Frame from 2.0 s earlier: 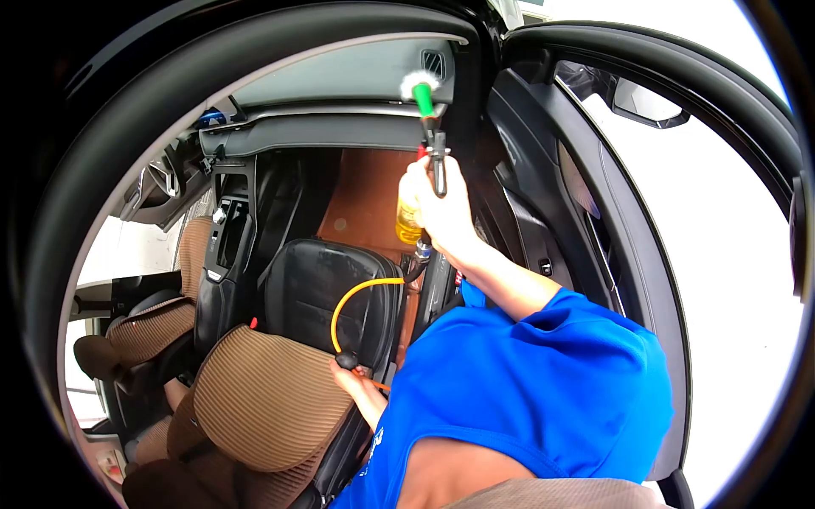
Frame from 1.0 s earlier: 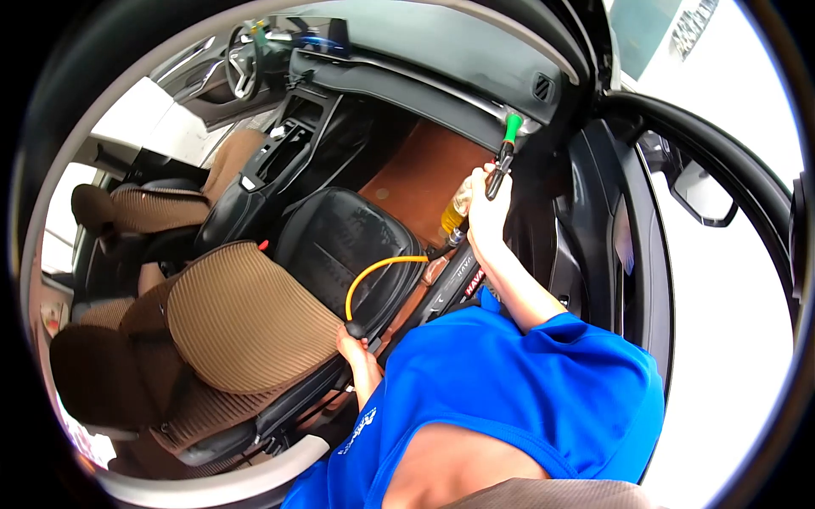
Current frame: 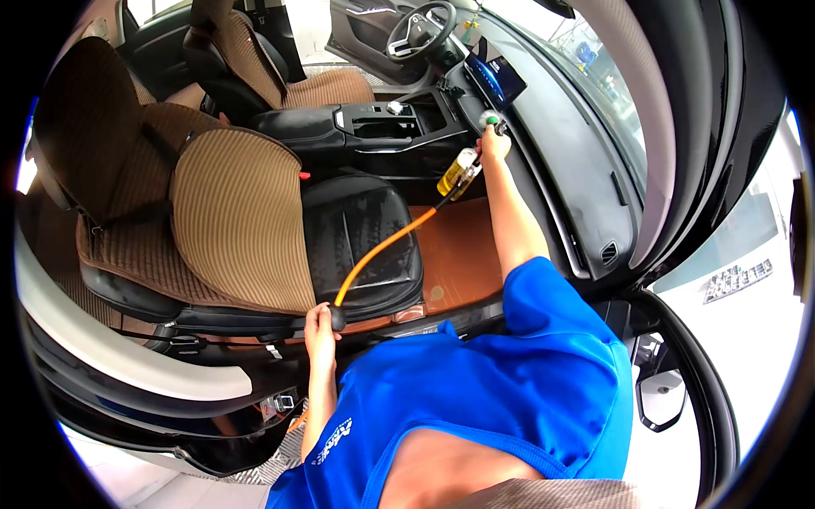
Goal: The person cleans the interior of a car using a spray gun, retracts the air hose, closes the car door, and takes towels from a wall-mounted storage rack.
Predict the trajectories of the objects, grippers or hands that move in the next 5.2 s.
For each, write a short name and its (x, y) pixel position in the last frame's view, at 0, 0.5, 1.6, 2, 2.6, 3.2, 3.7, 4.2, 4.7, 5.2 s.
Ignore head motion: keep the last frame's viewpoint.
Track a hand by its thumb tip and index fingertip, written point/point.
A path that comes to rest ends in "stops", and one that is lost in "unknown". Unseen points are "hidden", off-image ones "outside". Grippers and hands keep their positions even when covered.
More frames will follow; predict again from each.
spray gun with green nozzle and yellow bottle: (476, 153) (494, 204) (455, 161) (468, 240) (478, 267) (456, 185) (417, 192) (380, 222) (356, 252) (343, 276)
orange air hose with black ball stopper: (340, 300) (304, 301) (328, 304) (299, 306) (325, 314) (365, 292) (367, 291) (329, 377) (317, 405) (283, 449)
left hand: (323, 307)/(330, 305) (292, 311)/(296, 305) (305, 313)/(305, 305) (285, 314)/(280, 306) (308, 327)/(302, 315) (362, 314)/(343, 293) (364, 317)/(344, 287) (330, 410)/(304, 373) (311, 436)/(284, 417) (318, 427)/(304, 403)
right hand: (488, 124)/(485, 133) (507, 184)/(507, 191) (469, 145)/(469, 147) (478, 225)/(482, 227) (493, 256)/(493, 257) (463, 174)/(464, 172) (428, 182)/(427, 178) (407, 203)/(395, 212) (380, 230)/(373, 239) (336, 313)/(335, 322)

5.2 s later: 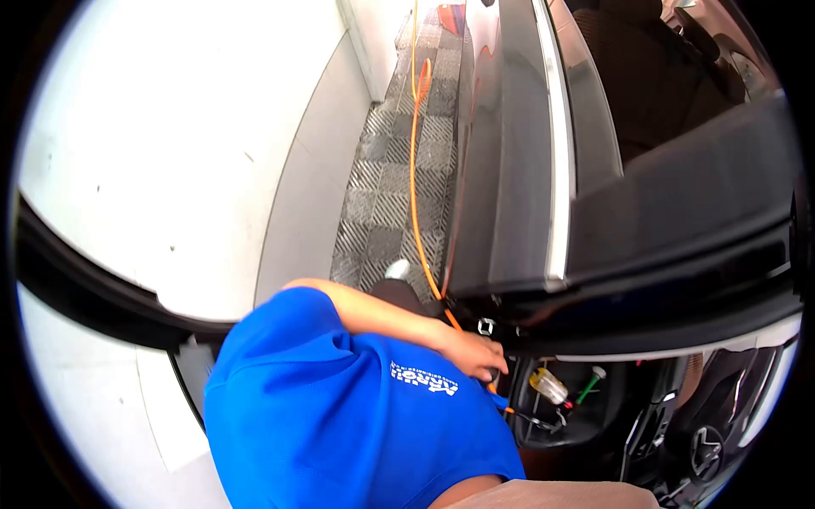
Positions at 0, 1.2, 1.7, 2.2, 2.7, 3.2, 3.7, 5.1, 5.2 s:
orange air hose with black ball stopper: (451, 318) (437, 175) (437, 175) (437, 175) (437, 175) (437, 175) outside outside outside
left hand: (481, 385)/(503, 373) (383, 267)/(386, 282) (391, 229)/(386, 236) (397, 102)/(399, 105) outside outside outside outside outside
right hand: (531, 382)/(522, 377) (360, 282)/(358, 282) (297, 292)/(301, 289) (346, 261)/(344, 254) (413, 58)/(410, 63) outside outside outside/(405, 3) (406, 6)/(403, 11)

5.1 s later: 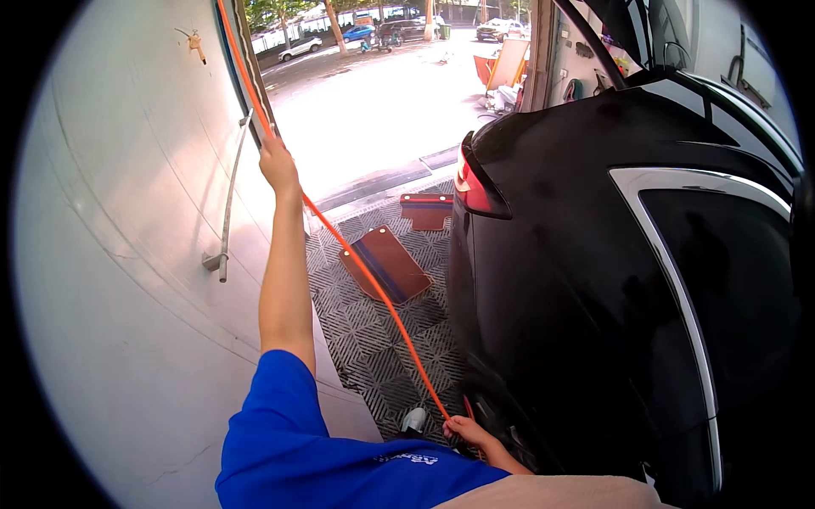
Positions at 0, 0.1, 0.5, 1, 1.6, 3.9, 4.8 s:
orange air hose with black ball stopper: (357, 261) (358, 314) (343, 298) (374, 330) (375, 331) outside outside
left hand: (263, 138)/(282, 147) (295, 206)/(308, 213) (371, 334)/(373, 336) (406, 378)/(410, 384) (407, 389)/(408, 394) unknown
right hand: (445, 420)/(441, 425) (448, 431)/(445, 437) (448, 434)/(446, 436) (474, 461)/(472, 463) (480, 454)/(477, 455) unknown

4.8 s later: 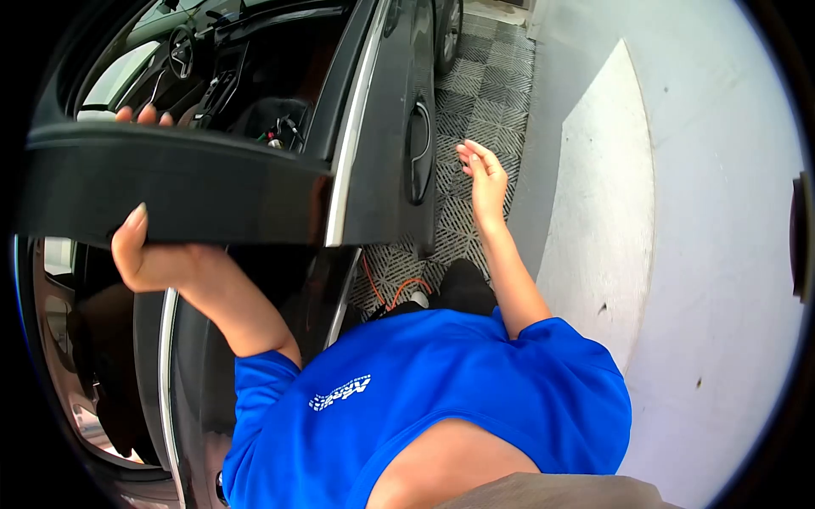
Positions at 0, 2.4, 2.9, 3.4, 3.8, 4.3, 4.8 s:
black car door: (363, 127) hidden (383, 18) outside hidden hidden hidden

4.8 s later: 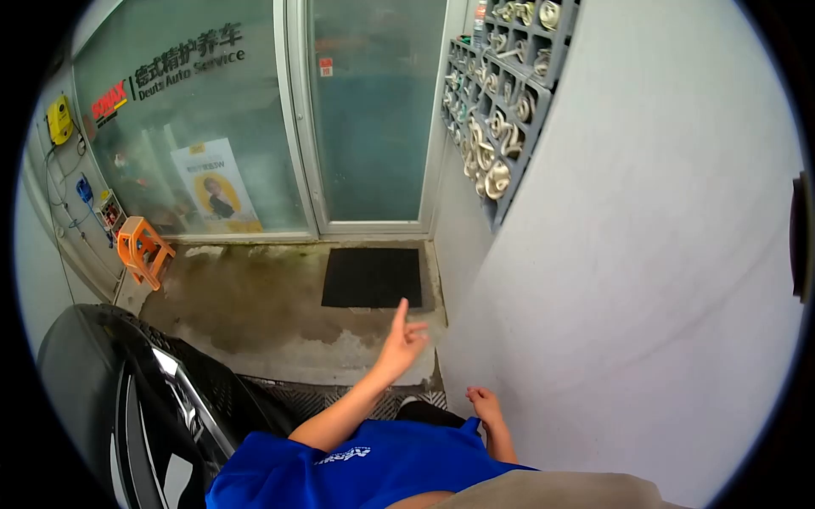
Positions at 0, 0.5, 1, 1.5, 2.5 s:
rolled green towel: hidden (474, 60) (474, 60) (471, 62) (451, 111)
left hand: (422, 337)/(401, 301) (385, 187)/(385, 176) (423, 85)/(425, 78) (457, 83)/(461, 76) (456, 59)/(456, 55)
right hand: (467, 391)/(465, 391) (444, 164)/(448, 157) (442, 90)/(450, 81) (461, 67)/(467, 53) (443, 101)/(458, 105)

